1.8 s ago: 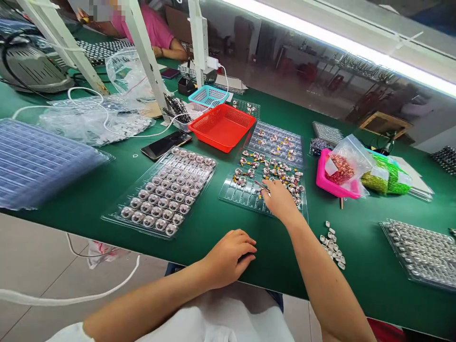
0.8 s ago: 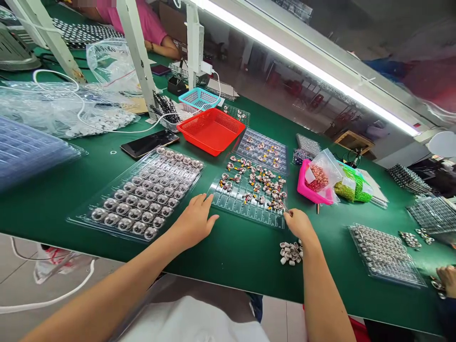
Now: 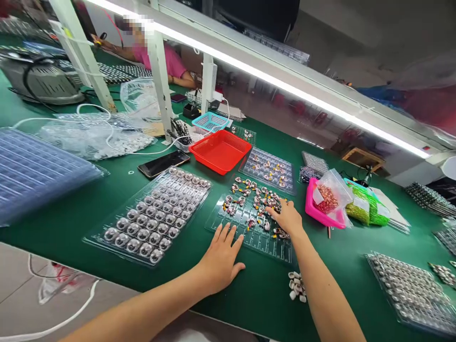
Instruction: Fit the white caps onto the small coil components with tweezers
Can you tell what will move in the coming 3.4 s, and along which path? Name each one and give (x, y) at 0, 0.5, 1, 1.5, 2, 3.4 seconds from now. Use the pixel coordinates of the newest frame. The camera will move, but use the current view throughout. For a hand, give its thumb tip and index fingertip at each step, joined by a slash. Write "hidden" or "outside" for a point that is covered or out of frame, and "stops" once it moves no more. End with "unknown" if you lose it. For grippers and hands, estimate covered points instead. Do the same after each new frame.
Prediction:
bunch of small coil components: (272, 208) (274, 210) (272, 211) (270, 211) (273, 217) (249, 276)
left hand: (244, 263)/(243, 237) (243, 257)/(242, 238) (242, 255)/(244, 235) (245, 264)/(243, 236) (242, 261)/(243, 235) (245, 284)/(253, 257)
right hand: (268, 207)/(279, 201) (279, 221)/(268, 213) unknown

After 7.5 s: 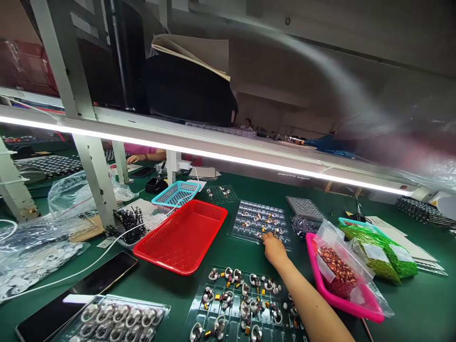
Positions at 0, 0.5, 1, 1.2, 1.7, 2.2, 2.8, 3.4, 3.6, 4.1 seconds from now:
metal tweezers: hidden hidden (277, 276) outside hidden outside outside hidden hidden outside
bluish plastic tray with a few coil components: (261, 224) (261, 219) (261, 214) stops

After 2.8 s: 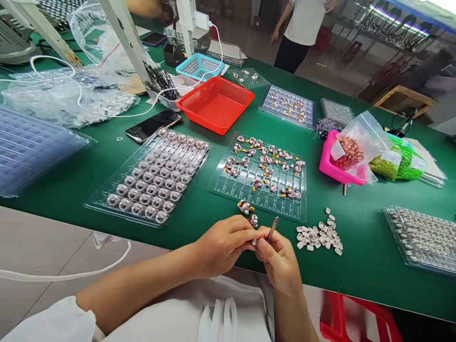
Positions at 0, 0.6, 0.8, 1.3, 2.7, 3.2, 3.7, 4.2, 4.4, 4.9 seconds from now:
metal tweezers: (272, 231) (275, 254) (277, 249) (271, 236) (275, 236) (273, 250) (268, 253) (271, 251) (272, 252) (269, 254)
left hand: (253, 242)/(269, 237) (262, 234)/(260, 244) (260, 231)/(263, 243) (254, 240)/(258, 235) (256, 237)/(258, 233) (252, 237)/(258, 233) stops
right hand: (259, 239)/(254, 243) (264, 249)/(257, 239) (265, 242)/(260, 239) (262, 239)/(259, 242) (265, 238)/(261, 240) (260, 245)/(257, 244) stops

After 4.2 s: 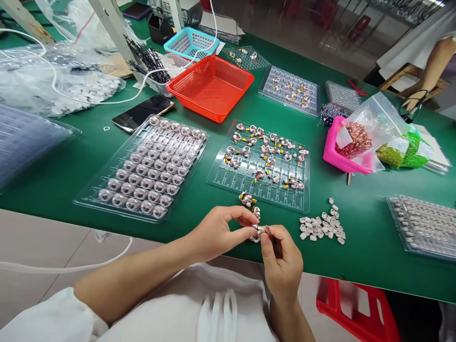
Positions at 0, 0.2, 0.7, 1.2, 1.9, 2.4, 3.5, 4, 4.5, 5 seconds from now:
metal tweezers: (276, 245) (276, 246) (273, 248) (276, 246) (276, 246) (274, 245) (275, 231) (273, 232) (277, 243) (278, 240)
left hand: (257, 231)/(258, 226) (257, 230)/(259, 227) (254, 228)/(260, 224) (261, 231)/(262, 224) (259, 233)/(259, 228) (259, 233)/(265, 225) (261, 226)/(265, 220) (260, 232)/(262, 225) (262, 237)/(264, 229) (260, 236)/(264, 231)

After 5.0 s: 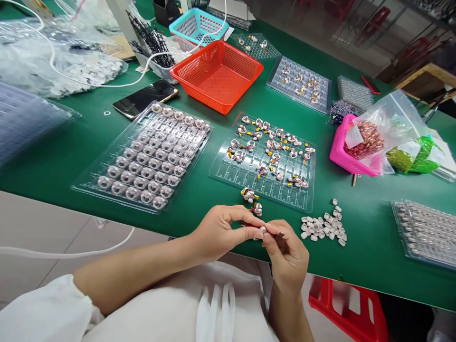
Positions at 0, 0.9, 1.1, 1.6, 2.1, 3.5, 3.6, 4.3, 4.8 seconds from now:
metal tweezers: (280, 238) (276, 251) (276, 255) (275, 249) (277, 247) (271, 233) (271, 234) (276, 227) (276, 229)
small coil component with white cap: (263, 230) (257, 243) (255, 246) (255, 240) (260, 234) hidden hidden hidden hidden
left hand: (263, 234)/(266, 229) (258, 255)/(262, 235) (257, 257)/(257, 239) (255, 252)/(259, 234) (252, 258)/(253, 253) (267, 226)/(264, 221) (270, 227)/(266, 221) (261, 228)/(261, 222) (267, 227)/(263, 221)
right hand: (265, 236)/(264, 231) (259, 246)/(255, 242) (256, 248)/(252, 248) (260, 244)/(253, 240) (268, 236)/(262, 228) (256, 233)/(258, 233) (258, 229)/(256, 233) (263, 232)/(261, 232) (264, 233)/(262, 229)

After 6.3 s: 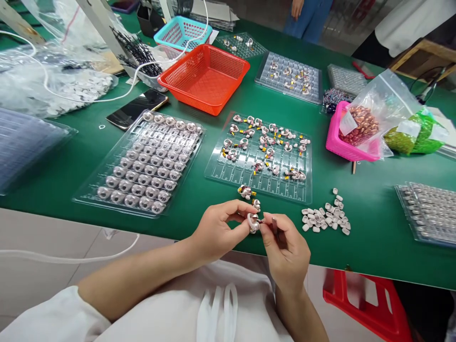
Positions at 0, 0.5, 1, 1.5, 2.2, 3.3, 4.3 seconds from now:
metal tweezers: (276, 230) (271, 235) (270, 237) (268, 234) (268, 236) (266, 211) (263, 213)
small coil component with white cap: (254, 223) (251, 223) (248, 226) (247, 226) (250, 230) (255, 219) (255, 213)
left hand: (256, 220)/(258, 214) (253, 221)/(261, 216) (256, 230)/(255, 224) (253, 233)/(250, 220) (256, 235)/(254, 228) (249, 220)/(255, 218) (249, 219)/(257, 218)
right hand: (264, 227)/(262, 219) (259, 228)/(251, 222) (255, 232)/(248, 228) (253, 233)/(249, 230) (255, 234)/(252, 238) (258, 217)/(256, 220) (256, 214)/(254, 220)

